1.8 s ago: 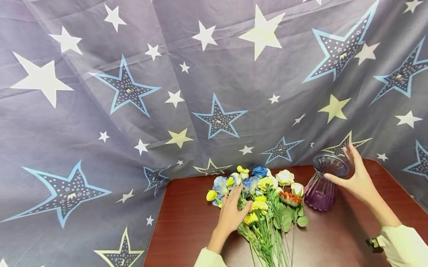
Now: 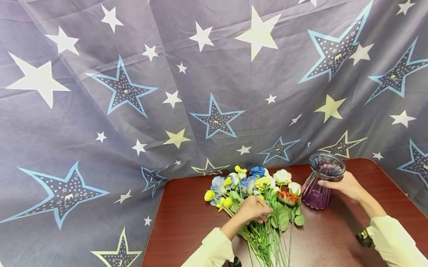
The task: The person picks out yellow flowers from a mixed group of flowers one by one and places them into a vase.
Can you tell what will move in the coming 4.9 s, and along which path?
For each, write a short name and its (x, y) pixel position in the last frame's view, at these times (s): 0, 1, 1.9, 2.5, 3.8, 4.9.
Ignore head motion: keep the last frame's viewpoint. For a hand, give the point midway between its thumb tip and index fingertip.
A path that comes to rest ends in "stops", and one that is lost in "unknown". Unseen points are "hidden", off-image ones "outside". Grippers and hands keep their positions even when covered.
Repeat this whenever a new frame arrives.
yellow carnation with leafy stem: (270, 199) (270, 202) (272, 196) (269, 180) (281, 160) (295, 129)
left hand: (265, 211) (275, 229) (270, 215) (267, 193) (275, 180) (294, 149)

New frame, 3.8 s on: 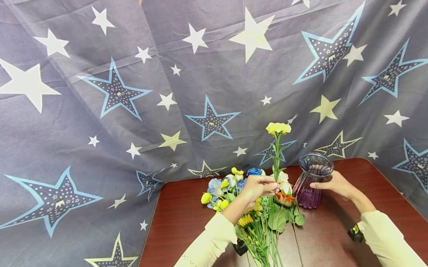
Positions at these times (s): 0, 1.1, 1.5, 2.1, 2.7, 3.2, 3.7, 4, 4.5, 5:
yellow carnation with leafy stem: (277, 162) (290, 130) (291, 116) (290, 110) (292, 104) (294, 104) (307, 117) (311, 124) (310, 133) (315, 137)
left hand: (271, 182) (289, 151) (296, 135) (295, 127) (299, 122) (301, 122) (308, 136) (309, 144) (308, 153) (311, 159)
right hand: (304, 177) (306, 180) (306, 180) (306, 180) (306, 181) (310, 183) (311, 185) stops

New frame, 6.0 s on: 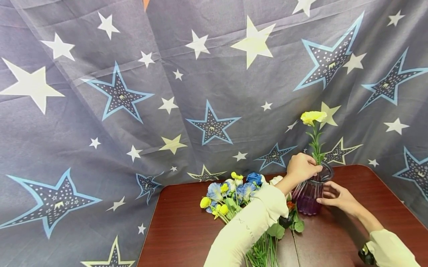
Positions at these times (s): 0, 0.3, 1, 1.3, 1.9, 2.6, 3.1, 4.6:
left hand: (313, 167) (312, 168) (311, 166) (311, 166) (309, 162) (280, 155) (261, 162) (222, 208)

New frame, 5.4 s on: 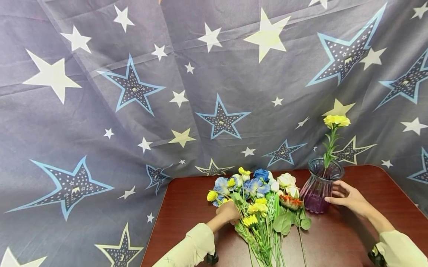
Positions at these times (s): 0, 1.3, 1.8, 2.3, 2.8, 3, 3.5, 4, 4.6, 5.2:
branched yellow poppy stem: (243, 203) (244, 207) (242, 205) (240, 202) (241, 199) (241, 198) (243, 196) (244, 195) (246, 192) (248, 183)
left hand: (232, 217) (239, 218) (238, 215) (237, 208) (239, 205) (238, 203) (238, 199) (238, 198) (241, 193) (243, 186)

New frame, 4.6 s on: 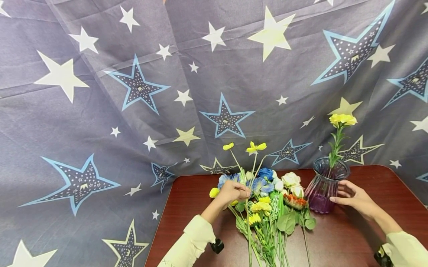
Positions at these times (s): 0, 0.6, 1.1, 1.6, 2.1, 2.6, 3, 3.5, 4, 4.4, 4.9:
branched yellow poppy stem: (249, 191) (251, 182) (257, 174) (262, 166) (269, 153) (272, 134) (278, 121) (283, 108) (295, 99) (302, 102) (309, 106)
left hand: (245, 192) (247, 185) (253, 177) (259, 169) (266, 156) (269, 139) (274, 125) (280, 110) (291, 101) (298, 104) (305, 108)

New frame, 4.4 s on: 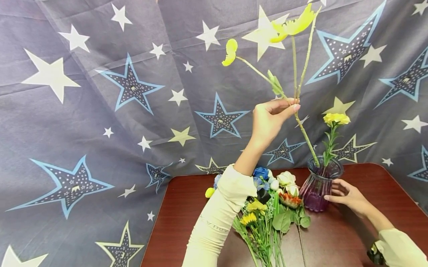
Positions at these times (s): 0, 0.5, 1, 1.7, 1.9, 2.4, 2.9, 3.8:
branched yellow poppy stem: (296, 102) (303, 105) (310, 112) (318, 126) (320, 131) (325, 146) (324, 153) (320, 155)
left hand: (292, 104) (299, 108) (305, 114) (313, 128) (315, 132) (321, 148) (319, 156) (313, 158)

